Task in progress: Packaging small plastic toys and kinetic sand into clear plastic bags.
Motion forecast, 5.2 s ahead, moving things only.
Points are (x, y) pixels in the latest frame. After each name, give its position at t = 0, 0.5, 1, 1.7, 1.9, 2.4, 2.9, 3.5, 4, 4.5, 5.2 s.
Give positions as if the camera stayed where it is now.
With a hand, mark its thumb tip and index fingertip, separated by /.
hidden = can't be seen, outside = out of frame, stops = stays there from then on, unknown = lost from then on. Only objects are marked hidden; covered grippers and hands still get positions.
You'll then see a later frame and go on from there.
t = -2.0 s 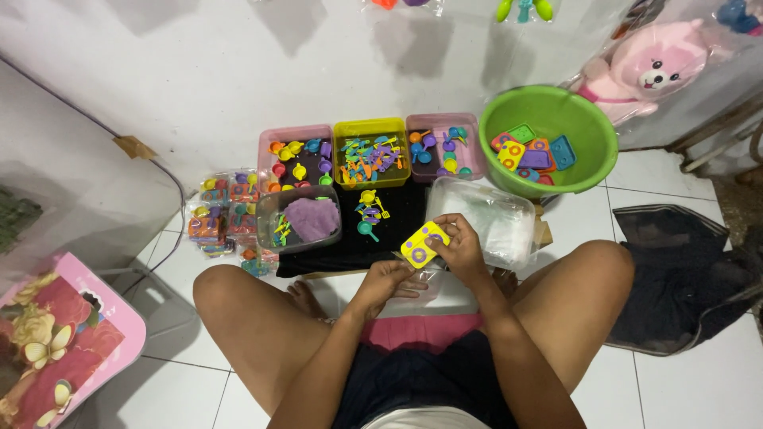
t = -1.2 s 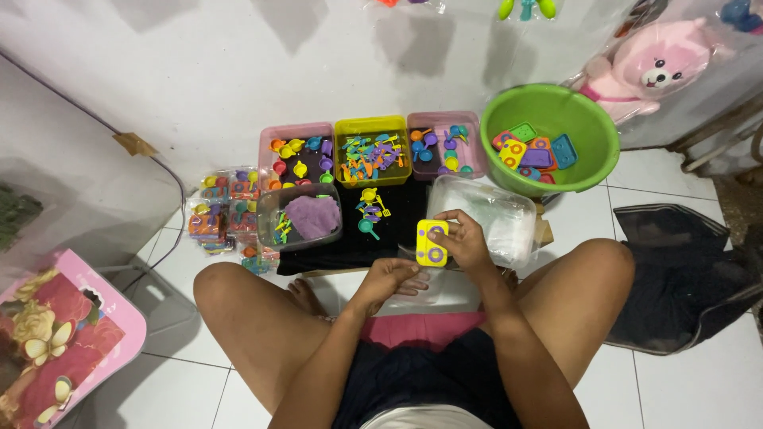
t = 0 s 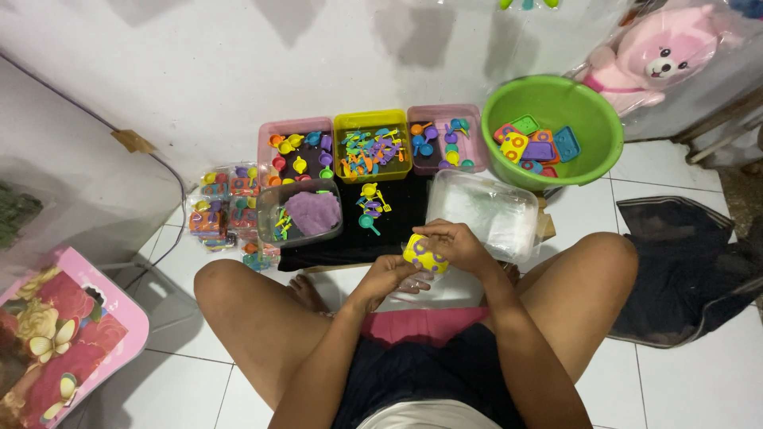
yellow toy stove: (426, 253) (425, 254) (424, 256) (417, 258) (414, 253) (410, 248) (410, 250) (415, 242) (416, 254) (410, 257) (390, 242)
clear plastic bag: (416, 281) (417, 283) (416, 283) (415, 279) (413, 277) (411, 272) (410, 261) (415, 242) (417, 246) (410, 247) (369, 221)
left hand: (421, 266)/(424, 267) (418, 261)/(423, 265) (417, 256)/(422, 260) (411, 253)/(412, 237) (405, 247)/(407, 235) (399, 243)/(403, 238) (406, 245)/(408, 236) (419, 271)/(413, 245) (412, 267)/(409, 255) (417, 267)/(409, 246) (380, 234)/(384, 225)
right hand: (420, 244)/(414, 232) (420, 250)/(418, 232) (419, 256)/(417, 238) (424, 248)/(425, 244) (422, 249)/(421, 230) (426, 240)/(420, 237) (415, 250)/(412, 241) (427, 233)/(425, 236) (428, 234)/(426, 236) (419, 236)/(417, 237) (412, 249)/(412, 232)

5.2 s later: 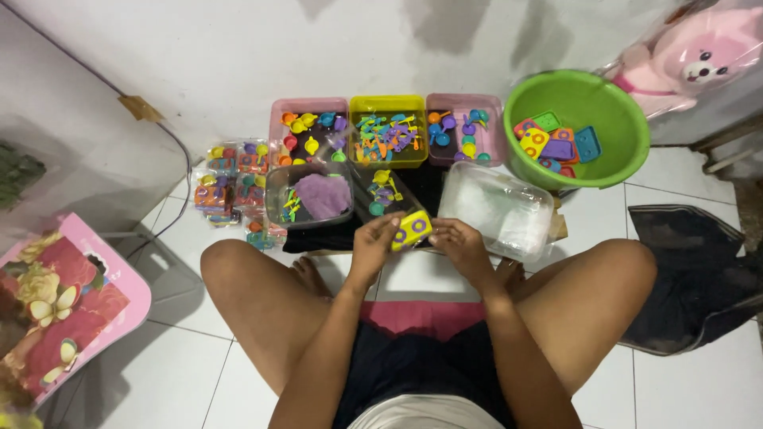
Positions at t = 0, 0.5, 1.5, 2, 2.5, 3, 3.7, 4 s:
yellow toy stove: (410, 230) (418, 222) (410, 219) (400, 225) (358, 218) (349, 212) stops
clear plastic bag: (391, 207) (375, 183) (365, 198) (364, 181) (320, 179) (318, 170) (323, 174) (323, 176)
left hand: (403, 222)/(406, 212) (401, 220)/(405, 208) (392, 215)/(396, 203) (369, 204)/(376, 191) (331, 206)/(334, 190) (330, 201)/(335, 183) (324, 198)/(328, 179) (324, 198)/(324, 180)
right hand: (431, 240)/(433, 222) (443, 220)/(439, 222) (418, 240)/(419, 229) (408, 260)/(407, 253) (400, 223)/(401, 223) (389, 196)/(394, 190) (411, 191)/(411, 186) (402, 190)/(403, 184)

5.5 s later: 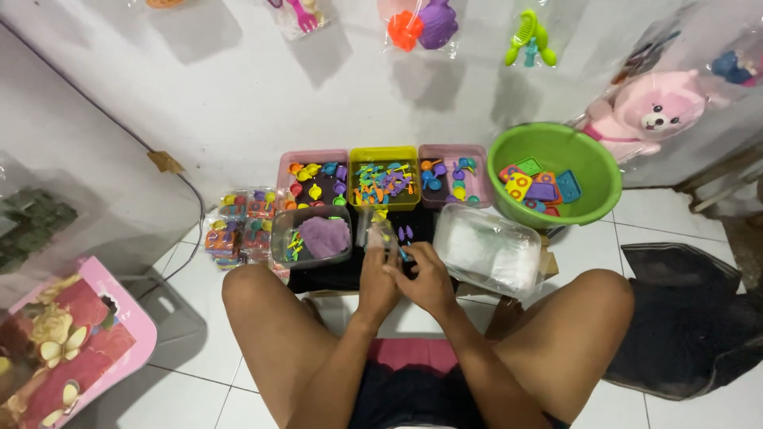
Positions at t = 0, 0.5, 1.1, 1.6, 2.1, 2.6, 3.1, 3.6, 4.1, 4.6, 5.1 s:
yellow toy stove: hidden (411, 254) (380, 240) (395, 234) (413, 289) (412, 302) (412, 314) (413, 317) (417, 315) (419, 304) (421, 300)
clear plastic bag: (378, 238) (413, 234) (374, 203) (384, 212) (406, 260) (414, 261) (429, 283) (426, 291) (428, 293) (423, 276) (420, 272)
small blue toy utensils: (404, 255) (423, 223) (410, 220) (397, 217) (420, 265) (452, 247) (448, 254) (437, 268) (431, 278) (422, 271) (418, 267)
left hand: (400, 261)/(395, 241) (456, 313)/(444, 286) unknown
right hand: (391, 266)/(402, 249) (430, 219)/(429, 221) (395, 196)/(396, 193) (402, 214)/(402, 211) (421, 254)/(421, 252) (453, 245)/(460, 237) (442, 256)/(441, 250) (441, 267)/(433, 263) (433, 272)/(423, 271) (422, 277)/(426, 242) (421, 262)/(420, 256)

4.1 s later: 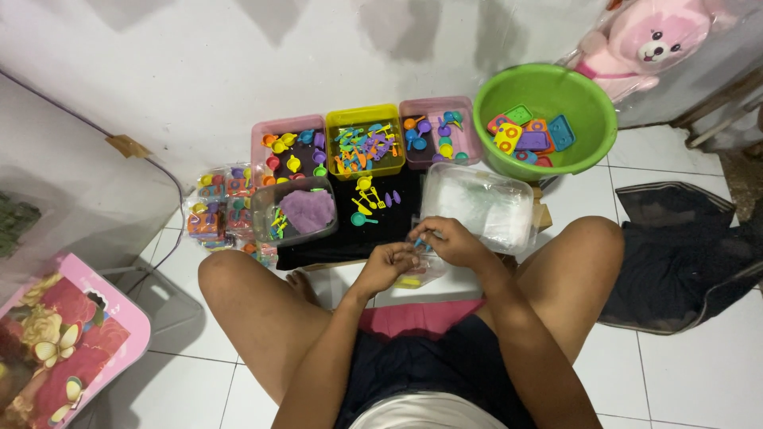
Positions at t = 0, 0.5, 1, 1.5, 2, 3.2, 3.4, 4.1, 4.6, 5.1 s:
yellow toy stove: (409, 281) (410, 271) (411, 266) (410, 273) (411, 274) (413, 257) (413, 255) (414, 254) (410, 251) (404, 243)
clear plastic bag: (418, 259) (411, 242) (409, 238) (419, 233) (417, 232) (408, 212) (408, 209) (410, 210) (409, 205) (394, 194)
small blue toy utensils: (421, 243) (410, 238) (406, 234) (423, 211) (419, 223) (413, 233) (410, 232) (414, 235) (416, 243) (406, 236)
left hand: (418, 263)/(421, 249) (416, 251)/(415, 239) (414, 246)/(412, 235) (412, 264)/(419, 251) (415, 264)/(422, 250) (407, 256)/(409, 237) (405, 254)/(406, 235) (398, 255)/(405, 238) (397, 248)/(408, 232) (397, 234)/(397, 222)
right hand: (422, 236)/(412, 237) (411, 244)/(412, 207) (408, 228)/(407, 222) (428, 199)/(425, 190) (424, 207)/(422, 204) (417, 225)/(419, 218) (414, 228)/(417, 220) (411, 225)/(414, 219) (415, 218)/(417, 212) (409, 228)/(411, 222)

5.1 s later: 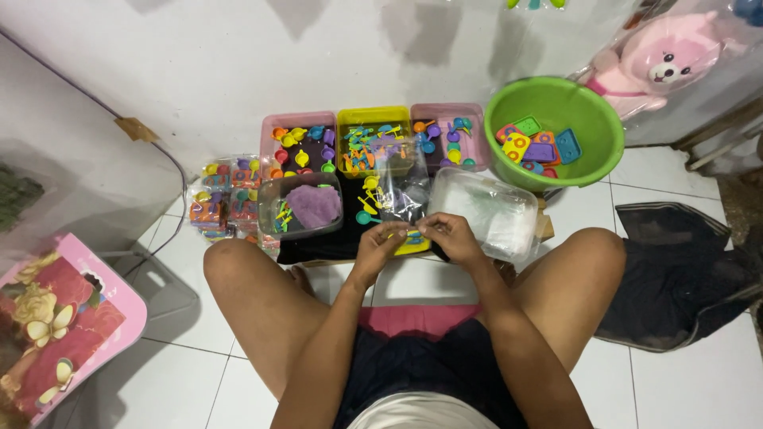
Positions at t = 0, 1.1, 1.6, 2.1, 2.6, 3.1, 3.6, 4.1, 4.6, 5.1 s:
yellow toy stove: (411, 244) (408, 247) (406, 244) (409, 244) (404, 252) (333, 203) (318, 195) (326, 203) (342, 216) (392, 255)
clear plastic bag: (404, 195) (410, 205) (406, 199) (411, 196) (410, 204) (326, 146) (292, 144) (299, 152) (343, 171) (408, 209)
small blue toy utensils: (414, 238) (413, 245) (412, 242) (411, 245) (404, 248) (333, 200) (319, 193) (325, 202) (343, 215) (393, 255)
small purple toy utensils: (397, 199) (397, 199) (397, 199) (397, 199) (397, 199) (397, 199) (397, 199) (411, 200) (427, 202) (445, 203)
left hand: (406, 235)/(406, 223) (409, 244)/(406, 229) (409, 244)/(407, 228) (407, 241)/(407, 221) (396, 219)/(405, 210) (301, 166)/(311, 157) (279, 167)/(289, 158) (288, 172)/(298, 163) (321, 180)/(332, 174) (389, 222)/(400, 215)
right hand: (418, 230)/(419, 224) (416, 236)/(418, 226) (417, 234)/(418, 224) (417, 242)/(416, 229) (413, 250)/(412, 238) (395, 229)/(394, 221) (388, 217)/(387, 217) (391, 213)/(392, 207) (393, 207)/(392, 206) (441, 210)/(445, 204)

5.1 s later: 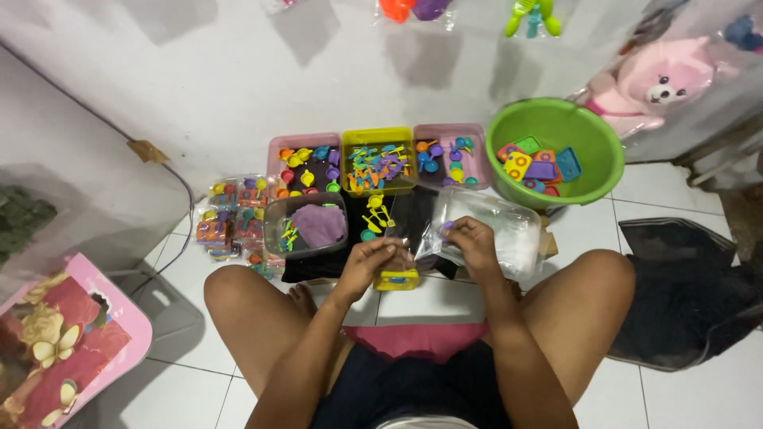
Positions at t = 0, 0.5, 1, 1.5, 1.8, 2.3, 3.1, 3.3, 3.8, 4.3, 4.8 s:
yellow toy stove: (396, 280) (408, 288) (409, 288) (411, 282) (413, 290) (418, 292) (416, 287) (421, 286) (429, 275) (424, 285) (425, 285)
clear plastic bag: (411, 235) (420, 243) (416, 245) (416, 247) (427, 256) (435, 261) (423, 252) stops
small blue toy utensils: (397, 280) (409, 288) (409, 288) hidden hidden hidden hidden hidden hidden (425, 287) (425, 288)
small purple toy utensils: (447, 228) (442, 232) (437, 237) (467, 217) (466, 223) (447, 241) (435, 250) (434, 248) (433, 252) (428, 246) (428, 255)
left hand: (392, 248)/(404, 241) (401, 255)/(414, 249) (406, 254)/(417, 247) (403, 252)/(412, 247) (413, 261)/(421, 257) (419, 265)/(429, 262) (413, 259)/(425, 253) (424, 271)/(426, 253) (424, 278)/(423, 257) (421, 274)/(427, 260) (420, 273)/(425, 260)
right hand: (444, 234)/(447, 228) (438, 239)/(447, 224) (435, 236)/(437, 232) (472, 218)/(471, 214) (468, 225)/(476, 218) (447, 239)/(448, 228) (437, 237)/(437, 228) (437, 236)/(438, 229) (435, 233)/(434, 230) (432, 237)/(429, 234) (432, 239)/(431, 235)

